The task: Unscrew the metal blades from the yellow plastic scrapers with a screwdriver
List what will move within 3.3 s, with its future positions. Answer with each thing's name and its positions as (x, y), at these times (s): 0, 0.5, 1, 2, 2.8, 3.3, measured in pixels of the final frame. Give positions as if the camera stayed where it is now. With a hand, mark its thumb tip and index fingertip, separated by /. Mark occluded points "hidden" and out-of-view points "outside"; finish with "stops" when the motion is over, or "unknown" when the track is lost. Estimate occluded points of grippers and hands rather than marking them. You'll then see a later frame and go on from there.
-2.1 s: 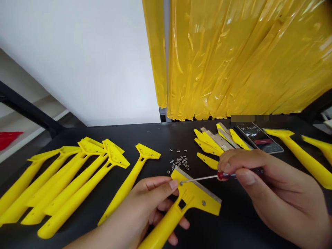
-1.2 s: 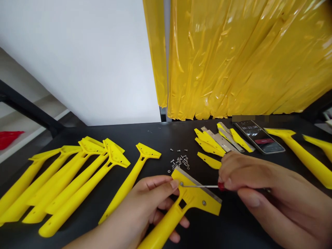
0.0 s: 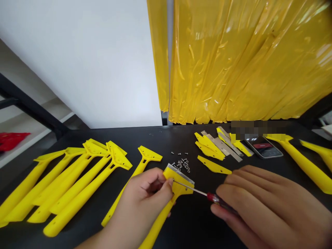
red-handled screwdriver: (212, 198) (207, 181) (204, 178) (206, 177) (205, 177) (203, 181)
yellow scraper with blade: (168, 204) (166, 193) (164, 191) (166, 195) (161, 192) (157, 186)
left hand: (177, 178)/(169, 195) (172, 172)/(169, 187) (171, 170)/(168, 183) (173, 174)/(168, 183) (168, 174)/(164, 183) (166, 175)/(164, 183)
right hand: (220, 196)/(215, 200) (213, 184)/(209, 183) (211, 181)/(207, 185) (214, 183)/(207, 182) (212, 182)/(203, 181) (199, 169)/(207, 193)

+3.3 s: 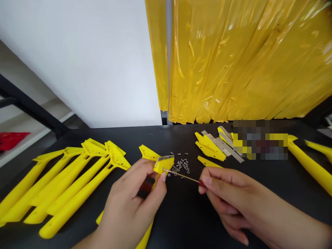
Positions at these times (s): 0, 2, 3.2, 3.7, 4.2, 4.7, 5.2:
red-handled screwdriver: (202, 183) hidden hidden hidden (215, 140) (216, 145) (212, 142)
yellow scraper with blade: (156, 187) (305, 157) stops
yellow scraper handle: (144, 158) (139, 188) (156, 196) (157, 197) (157, 198) stops
left hand: (164, 177)/(162, 185) (158, 165)/(155, 174) (173, 172)/(168, 197) (172, 174)/(168, 198) (175, 176)/(169, 198) stops
right hand: (198, 171)/(206, 196) (286, 135)/(261, 124) (217, 143)/(223, 143) (217, 146)/(221, 142) (216, 145)/(218, 141) (216, 145)/(223, 145) (207, 143)/(217, 145)

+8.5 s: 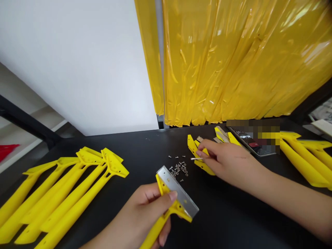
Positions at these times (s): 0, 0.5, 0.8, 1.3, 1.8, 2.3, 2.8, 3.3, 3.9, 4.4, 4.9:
red-handled screwdriver: (200, 159) (202, 157) (199, 155) (201, 159) (207, 237) (203, 207) (200, 183) (198, 189) (194, 182) (196, 185) hidden
yellow scraper handle: (161, 221) (161, 224) (161, 225) (161, 221) (161, 227) (160, 224) (161, 224) (162, 230) (163, 232) (163, 235) (163, 226)
metal blade: (178, 192) (179, 194) (180, 194) (177, 191) (174, 182) (167, 175) (172, 186) (179, 185) (185, 193) (187, 194) (184, 191)
yellow cover plate: (195, 148) (199, 148) (200, 148) (196, 145) (175, 193) (172, 194) (177, 188) (172, 197) (176, 201) (180, 203) (181, 196)
left hand: (179, 188)/(181, 210) (181, 190)/(181, 213) (180, 190)/(182, 212) (178, 187)/(181, 209) (179, 193)/(183, 210) (177, 188)/(181, 201) (178, 187)/(183, 196) (182, 199)/(185, 202) (185, 198)/(184, 208) (187, 203)/(186, 211) (181, 197)/(185, 207)
right hand: (200, 155)/(202, 158) (205, 152)/(206, 155) (202, 152)/(207, 153) (204, 151)/(208, 155) (193, 212)/(193, 214) (186, 207)/(176, 197) (183, 187)/(190, 202) (178, 200)/(190, 204) (181, 184)/(186, 192) (180, 187)/(185, 195) (241, 114)/(231, 111)

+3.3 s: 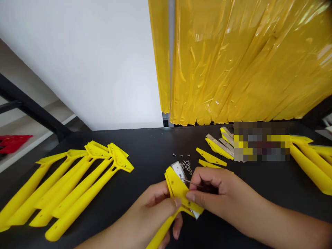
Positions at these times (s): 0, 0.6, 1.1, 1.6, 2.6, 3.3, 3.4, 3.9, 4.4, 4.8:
red-handled screwdriver: (203, 187) (200, 180) (201, 183) hidden hidden hidden hidden hidden hidden hidden
metal blade: (184, 182) (190, 190) (192, 192) (189, 189) (189, 189) (192, 197) (192, 198) (189, 199) (186, 194) (184, 193)
yellow cover plate: (183, 191) (185, 195) (188, 197) (187, 192) (188, 193) (189, 189) (189, 189) (188, 187) (188, 182) (185, 180)
left hand: (187, 196)/(189, 199) (190, 195)/(188, 205) (192, 200)/(190, 208) (186, 194)/(189, 204) (187, 194)/(187, 206) (190, 189)/(189, 201) (190, 190)/(189, 201) (190, 190)/(190, 200) (188, 191)/(190, 200) (186, 190)/(190, 199)
right hand: (183, 196)/(195, 201) (186, 181)/(191, 189) (186, 184)/(190, 193) (250, 115)/(239, 111) unknown

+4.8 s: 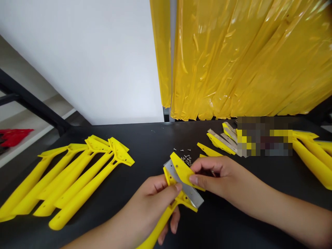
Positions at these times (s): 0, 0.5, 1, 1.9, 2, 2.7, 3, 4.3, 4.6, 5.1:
red-handled screwdriver: hidden hidden (218, 190) (222, 188) (219, 185) hidden hidden (228, 164) (211, 179) (201, 182)
yellow scraper handle: (163, 219) (162, 219) (164, 219) (164, 218) (165, 219) (170, 222) (170, 222) (162, 206) (151, 189) (152, 192)
metal blade: (184, 187) (182, 187) (184, 184) (180, 182) (180, 182) (188, 180) (188, 181) (170, 163) (158, 153) (161, 153)
yellow cover plate: (186, 173) (187, 178) (187, 168) (185, 185) (185, 185) (183, 188) (183, 189) (171, 174) (158, 161) (161, 162)
left hand: (186, 183)/(190, 192) (184, 180)/(188, 190) (187, 183)/(189, 194) (184, 180)/(184, 197) (182, 180)/(183, 198) (187, 188)/(187, 201) (188, 188)/(186, 201) (176, 166)/(180, 194) (167, 160)/(169, 182) (168, 159)/(170, 180)
right hand: (186, 178)/(189, 185) (184, 185)/(193, 187) (192, 185)/(190, 193) (191, 184)/(200, 194) (191, 184)/(201, 194) (189, 181)/(194, 189) (188, 181)/(195, 190) (195, 162)/(198, 178) (201, 167)/(189, 165) (201, 171)/(197, 176)

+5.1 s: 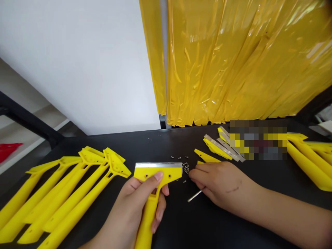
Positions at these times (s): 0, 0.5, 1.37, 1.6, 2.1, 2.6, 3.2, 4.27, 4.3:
red-handled screwdriver: (200, 192) (199, 189) (214, 168) (213, 172) (213, 174) (228, 159) (209, 153) (202, 160) (202, 160)
yellow scraper handle: (150, 208) (151, 208) (156, 221) (161, 226) (158, 222) (148, 210) (147, 202) stops
metal blade: (159, 165) (159, 165) (167, 174) (171, 178) (168, 175) (158, 166) (154, 161) stops
yellow cover plate: (158, 174) (159, 174) (166, 185) (170, 189) (168, 185) (157, 175) (154, 169) stops
left hand: (166, 171)/(168, 193) (165, 172)/(168, 193) (171, 181)/(177, 203) (175, 185)/(182, 210) (171, 182)/(179, 192) (163, 174)/(164, 200) (160, 170)/(160, 193) stops
right hand: (200, 180)/(197, 185) (195, 180)/(196, 184) (189, 175)/(194, 179) (190, 186)/(193, 191) (193, 187)/(189, 190) (205, 158)/(194, 165) (206, 148)/(209, 150) (201, 150)/(203, 158) (201, 150)/(204, 158)

